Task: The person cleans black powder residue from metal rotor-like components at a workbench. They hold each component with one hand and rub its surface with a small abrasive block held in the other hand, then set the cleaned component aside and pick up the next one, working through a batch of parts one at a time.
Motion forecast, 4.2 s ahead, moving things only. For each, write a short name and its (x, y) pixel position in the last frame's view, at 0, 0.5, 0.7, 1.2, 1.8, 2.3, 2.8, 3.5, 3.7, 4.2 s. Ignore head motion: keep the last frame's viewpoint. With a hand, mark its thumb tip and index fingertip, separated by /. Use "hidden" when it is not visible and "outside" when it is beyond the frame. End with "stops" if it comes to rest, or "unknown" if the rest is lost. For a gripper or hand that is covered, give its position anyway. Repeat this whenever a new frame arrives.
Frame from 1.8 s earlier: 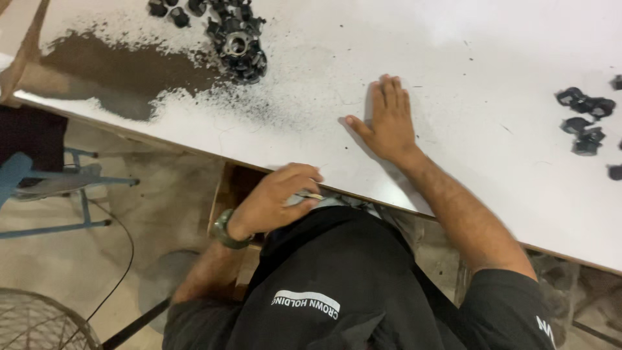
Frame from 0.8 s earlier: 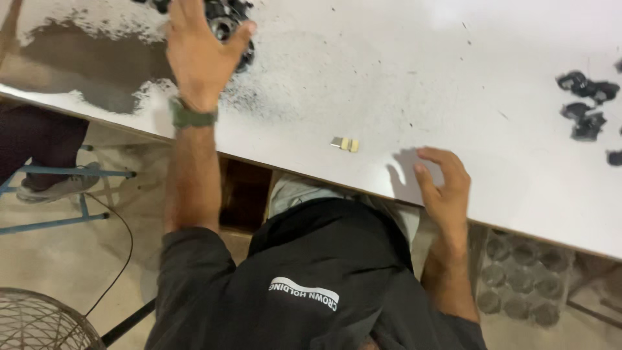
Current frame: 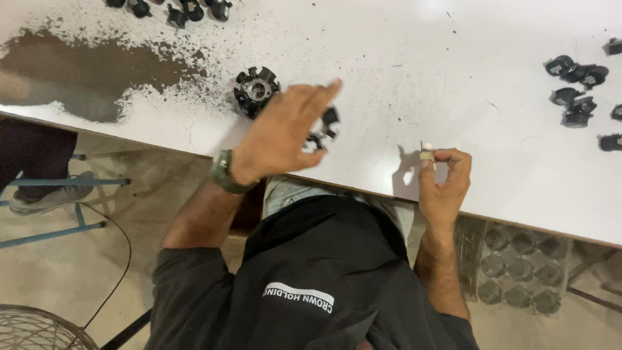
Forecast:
small scraper blade with cream taped handle: (427, 155) (405, 163) (383, 167) (380, 169) (380, 165) (378, 172) (392, 162) (380, 165) (379, 169) (374, 177)
black toothed rotor with metal hub: (316, 130) (360, 157) (361, 157) (359, 156) (362, 157) (361, 158) (357, 156) (359, 159) (361, 165) (364, 164)
left hand: (324, 146)/(337, 82) (366, 172)/(372, 151) (363, 164)/(362, 147) (360, 159)/(360, 152) (361, 159)/(357, 153) (358, 159)/(357, 151) (344, 146)/(341, 134) (355, 162)/(360, 151) (358, 156)/(360, 145) (352, 162)/(354, 153)
right hand: (426, 162)/(437, 155) (402, 167)/(413, 162) (380, 169)/(390, 162) (375, 168)/(379, 160) (377, 165)/(382, 157) (372, 167)/(376, 161) (387, 165)/(396, 160) (375, 161)/(380, 156) (375, 168)/(380, 163) (368, 175)/(373, 169)

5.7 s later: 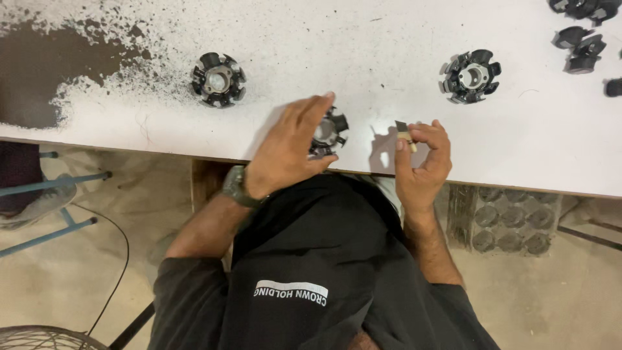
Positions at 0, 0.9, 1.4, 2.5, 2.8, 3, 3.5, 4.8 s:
small scraper blade with cream taped handle: (405, 135) (361, 142) (358, 149) (356, 148) (358, 151) (358, 150) (357, 148) (357, 154)
black toothed rotor with metal hub: (324, 131) (335, 130) (336, 135) stops
left hand: (334, 162)/(328, 95) (331, 160)/(323, 147) (339, 141)/(335, 129) (335, 138)/(331, 134) (335, 138)/(331, 133) (333, 139)/(331, 134) (339, 138)/(335, 133) (336, 143)/(330, 138)
right hand: (402, 141)/(414, 135) (358, 144)/(366, 135) (354, 148)/(359, 141) (352, 150)/(358, 141) (352, 148)/(356, 141) (353, 147)/(357, 140) (353, 149)/(361, 142) (351, 152)/(355, 144)

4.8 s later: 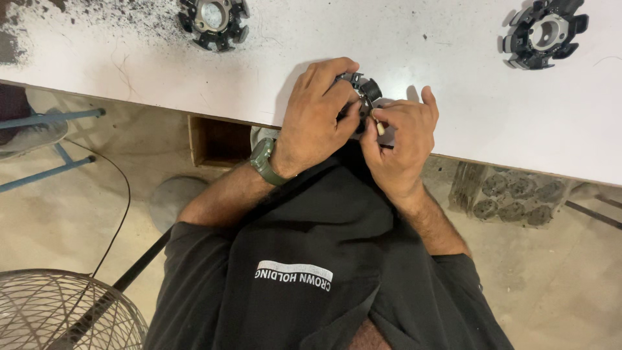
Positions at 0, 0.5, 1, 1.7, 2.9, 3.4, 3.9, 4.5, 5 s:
small scraper blade with cream taped handle: (378, 124) (378, 125) (385, 123) (383, 112) (375, 129) (379, 124) (519, 76) (372, 97) (372, 95)
black toothed rotor with metal hub: (355, 101) (356, 103) (354, 104) (355, 110) (356, 111) (360, 109) (488, 70) stops
black toothed rotor with metal hub: (213, 15) (213, 15) (213, 15) (213, 15) (213, 15) (213, 15) (260, 30) (338, 92) (337, 89)
left hand: (355, 108)/(349, 102) (348, 106)/(348, 101) (335, 94)/(332, 91) (352, 103)/(351, 86) (341, 110)/(343, 101) (339, 119)/(339, 109) (292, 59)/outside (352, 102)/(340, 91) (316, 115)/(311, 100)
right hand: (372, 121)/(379, 113) (370, 119)/(376, 113) (378, 117)/(387, 117) (375, 108)/(384, 103) (367, 119)/(372, 118) (371, 114)/(376, 112) (505, 82)/(524, 78) (366, 98)/(375, 90) (366, 93)/(372, 83)

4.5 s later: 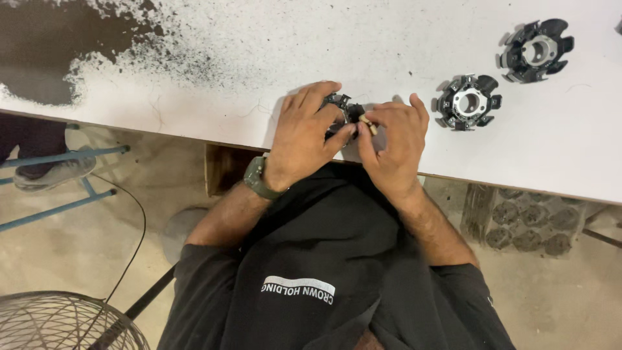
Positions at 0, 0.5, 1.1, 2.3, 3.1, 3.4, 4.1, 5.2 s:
small scraper blade with cream taped handle: (368, 123) (368, 123) (364, 136) (363, 136) (368, 127) (369, 128) (368, 128) (361, 143)
left hand: (350, 129)/(339, 120) (318, 140)/(313, 126) (339, 125)/(336, 114) (339, 123)/(335, 120) (337, 118)/(334, 104) (334, 120)/(335, 106) (329, 118)/(329, 113) (328, 134)/(328, 125)
right hand: (364, 125)/(370, 118) (363, 121)/(368, 112) (358, 136)/(362, 127) (357, 131)/(359, 126) (362, 125)/(365, 117) (362, 126)/(366, 117) (359, 127)/(365, 118) (353, 139)/(357, 134)

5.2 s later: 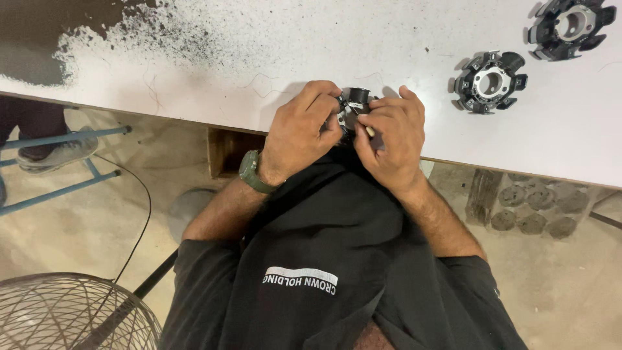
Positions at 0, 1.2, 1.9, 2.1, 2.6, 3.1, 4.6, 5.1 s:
small scraper blade with cream taped handle: (367, 127) (603, 144) outside outside outside outside (598, 94) (610, 92)
black toothed rotor with metal hub: (570, 25) (570, 25) (621, 130) outside hidden hidden hidden hidden
black toothed rotor with metal hub: (489, 83) (508, 90) hidden hidden hidden hidden hidden hidden
black toothed rotor with metal hub: (349, 113) (515, 82) outside outside hidden hidden hidden hidden
left hand: (333, 117)/(333, 108) (504, 121)/(560, 59) (598, 151)/outside outside (442, 121)/(474, 84) (287, 119)/(270, 91) unknown
right hand: (359, 123)/(364, 118) (595, 148)/(615, 151) outside outside outside outside (595, 105)/outside (601, 107)/outside

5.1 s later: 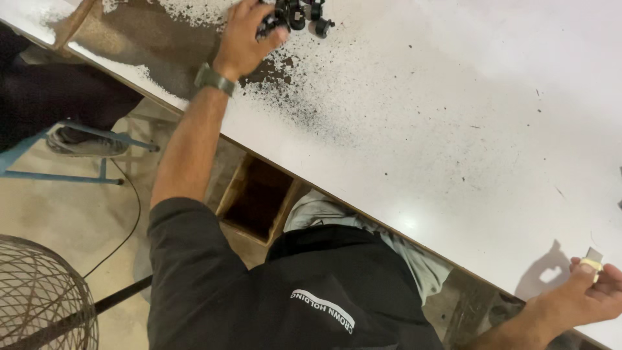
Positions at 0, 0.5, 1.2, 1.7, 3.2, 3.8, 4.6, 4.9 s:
small scraper blade with cream taped handle: (592, 263) (521, 252) (510, 257) (442, 246) (411, 250) (410, 251) (404, 249) (407, 240)
small black bobbin with metal core: hidden hidden (406, 203) (413, 227) stops
small black bobbin with metal core: hidden hidden (397, 177) (399, 164) stops
right hand: (586, 273)/(611, 270) (520, 259)/(536, 258) (503, 264)/(512, 261) (433, 266)/(440, 249) (405, 245)/(414, 244) (405, 243)/(414, 243) (401, 241)/(406, 244) (408, 243)/(411, 243)

